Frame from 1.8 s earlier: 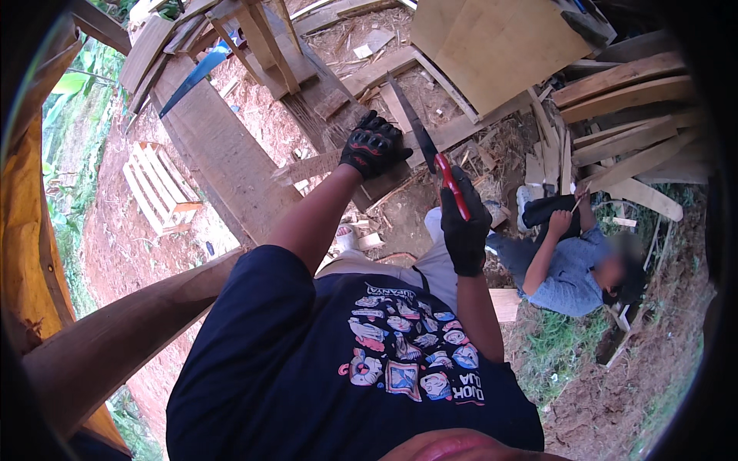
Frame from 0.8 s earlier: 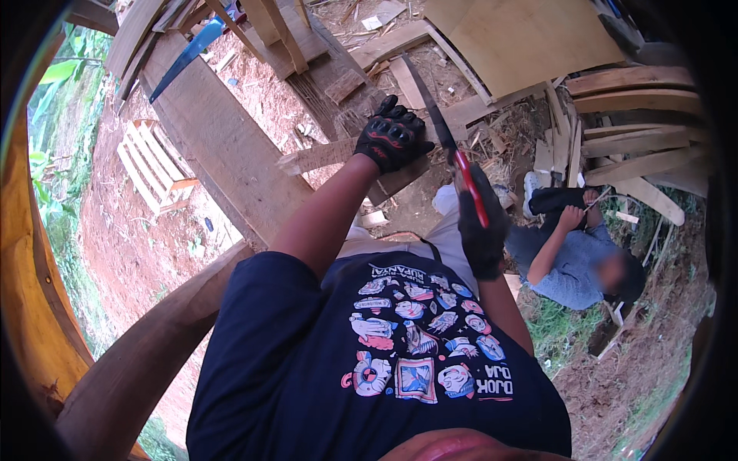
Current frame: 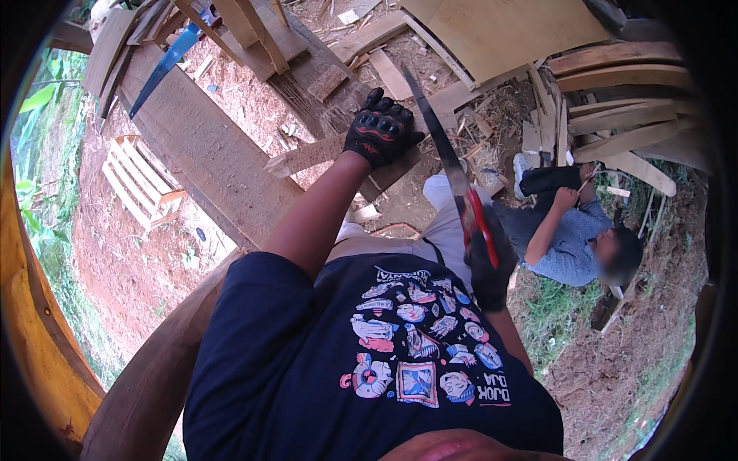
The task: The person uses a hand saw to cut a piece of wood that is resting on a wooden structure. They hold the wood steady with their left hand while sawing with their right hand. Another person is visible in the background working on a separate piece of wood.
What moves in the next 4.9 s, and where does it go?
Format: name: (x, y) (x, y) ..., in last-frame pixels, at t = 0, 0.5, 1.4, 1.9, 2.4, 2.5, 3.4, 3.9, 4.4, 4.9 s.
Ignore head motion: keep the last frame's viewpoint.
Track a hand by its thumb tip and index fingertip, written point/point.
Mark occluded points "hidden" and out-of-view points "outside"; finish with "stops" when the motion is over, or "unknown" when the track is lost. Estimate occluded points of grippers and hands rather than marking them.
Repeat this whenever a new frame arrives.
red-handled hand saw: (453, 167) (418, 83) (419, 85) (438, 134) (450, 204) (459, 195) (445, 125) (431, 104) (423, 111) (421, 109)
narrow wooden plank: (332, 149) (332, 146) (328, 145) (326, 149) (320, 147) (319, 150) (323, 144) (332, 141) (408, 105) (406, 94)
left hand: (419, 137)/(403, 126) (420, 137)/(407, 125) (418, 134)/(402, 122) (415, 137)/(399, 127) (413, 135)/(395, 121) (413, 133)/(396, 120) (419, 135)/(402, 121) (422, 138)/(407, 120) (375, 126)/(378, 109) (374, 115)/(374, 104)
right hand: (472, 230)/(479, 208) (429, 109)/(435, 90) (436, 127)/(442, 104) (452, 187)/(461, 162) (458, 263)/(469, 235) (460, 262)/(474, 233) (463, 166)/(468, 145) (445, 141)/(453, 118) (400, 144)/(415, 132) (405, 150)/(411, 138)

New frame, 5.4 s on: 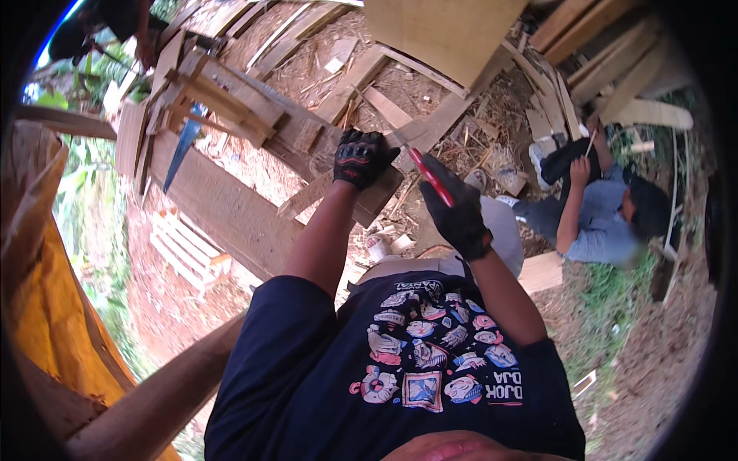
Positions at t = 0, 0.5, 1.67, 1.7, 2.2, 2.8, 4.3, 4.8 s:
red-handled hand saw: (404, 144) (407, 147) (394, 129) (394, 130) (410, 163) (449, 191) (451, 190) (389, 132)
narrow wooden plank: (323, 184) (338, 200) (338, 207) (338, 207) (337, 201) (341, 199) stops
left hand: (398, 154)/(381, 151) (406, 158)/(388, 153) (405, 168)/(390, 158) (405, 168)/(390, 158) (407, 163)/(388, 155) (408, 160)/(391, 155) (411, 160)/(392, 155) (411, 163)/(395, 160)
right hand: (424, 188)/(426, 158) (435, 187)/(435, 159) (411, 160)/(407, 131) (416, 166)/(413, 136) (445, 217)/(446, 183) (505, 256)/(503, 221) (498, 251)/(500, 219) (423, 158)/(417, 135)

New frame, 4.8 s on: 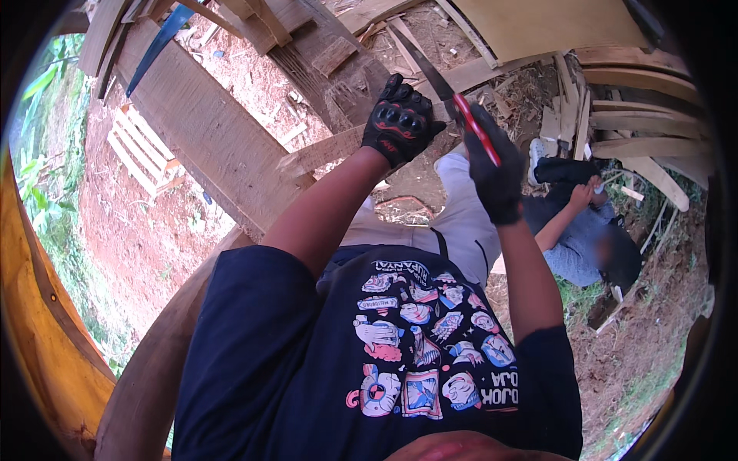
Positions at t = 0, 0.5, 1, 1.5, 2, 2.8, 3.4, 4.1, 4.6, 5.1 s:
red-handled hand saw: (444, 92) (470, 145) (489, 170) (441, 68) (494, 201) (457, 111) (481, 148) (475, 151) (469, 139) (438, 71)
right hand: (470, 138)/(476, 112) (488, 213)/(500, 185) (509, 242)/(521, 213) (455, 111)/(462, 89) (513, 279)/(523, 254) (476, 164)/(486, 140) (504, 207)/(514, 179) (490, 220)/(501, 194) (486, 196)/(496, 169) (450, 118)/(461, 90)

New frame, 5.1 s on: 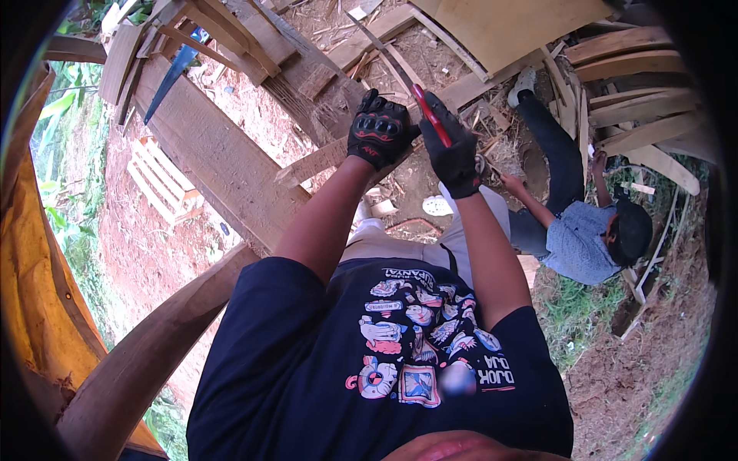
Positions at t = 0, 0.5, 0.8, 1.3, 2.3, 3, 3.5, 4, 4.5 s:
red-handled hand saw: (407, 83) (482, 219) (508, 208) (463, 194) (420, 118) (435, 132) (437, 135) (444, 144) (433, 133)
narrow wooden plank: (336, 153) (334, 156) (335, 147) (396, 107) (324, 182) stops
left hand: (417, 128)/(400, 124) (420, 124)/(395, 109) (413, 119)/(396, 104) (400, 120)/(388, 106) (408, 142)/(395, 116) (408, 144)/(396, 120) stops
right hand: (425, 125)/(430, 97) (496, 299)/(510, 274) (500, 295)/(523, 272) (465, 262)/(474, 247) (443, 169)/(448, 139) (467, 190)/(469, 160) (471, 190)/(471, 159) (477, 201)/(479, 173) (462, 194)/(466, 163)

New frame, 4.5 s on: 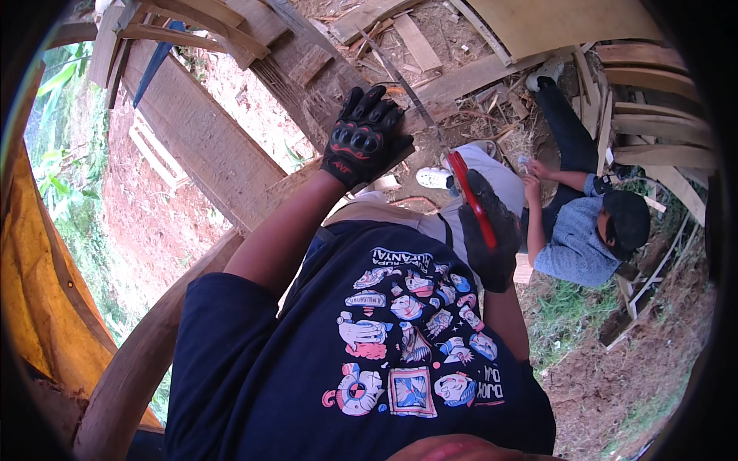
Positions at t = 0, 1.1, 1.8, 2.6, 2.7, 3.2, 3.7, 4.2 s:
red-handled hand saw: (438, 138) (442, 144) (445, 143) (468, 153) (462, 118) (410, 80) (413, 88) (413, 95)
right hand: (461, 211)/(470, 179) (469, 218)/(478, 188) (468, 211)/(478, 178) (489, 229)/(503, 201) (477, 191)/(491, 160) (440, 133)/(448, 106) (440, 139)/(445, 112) (443, 147)/(446, 119)

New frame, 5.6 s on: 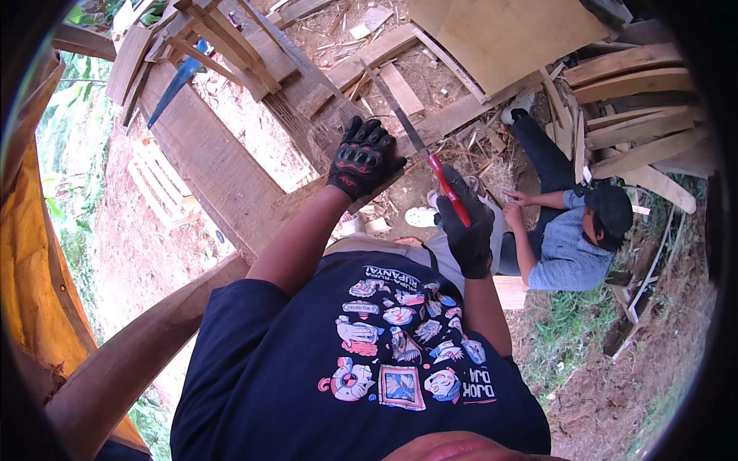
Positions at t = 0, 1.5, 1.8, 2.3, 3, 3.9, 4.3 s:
red-handled hand saw: (419, 144) (417, 142) (419, 140) (432, 172) (419, 147) (422, 153) (428, 170)
right hand: (441, 204)/(446, 177) (444, 202)/(448, 173) (442, 201)/(448, 169) (460, 236)/(465, 202) (444, 202)/(444, 174) (447, 210)/(452, 181) (451, 219)/(451, 190)

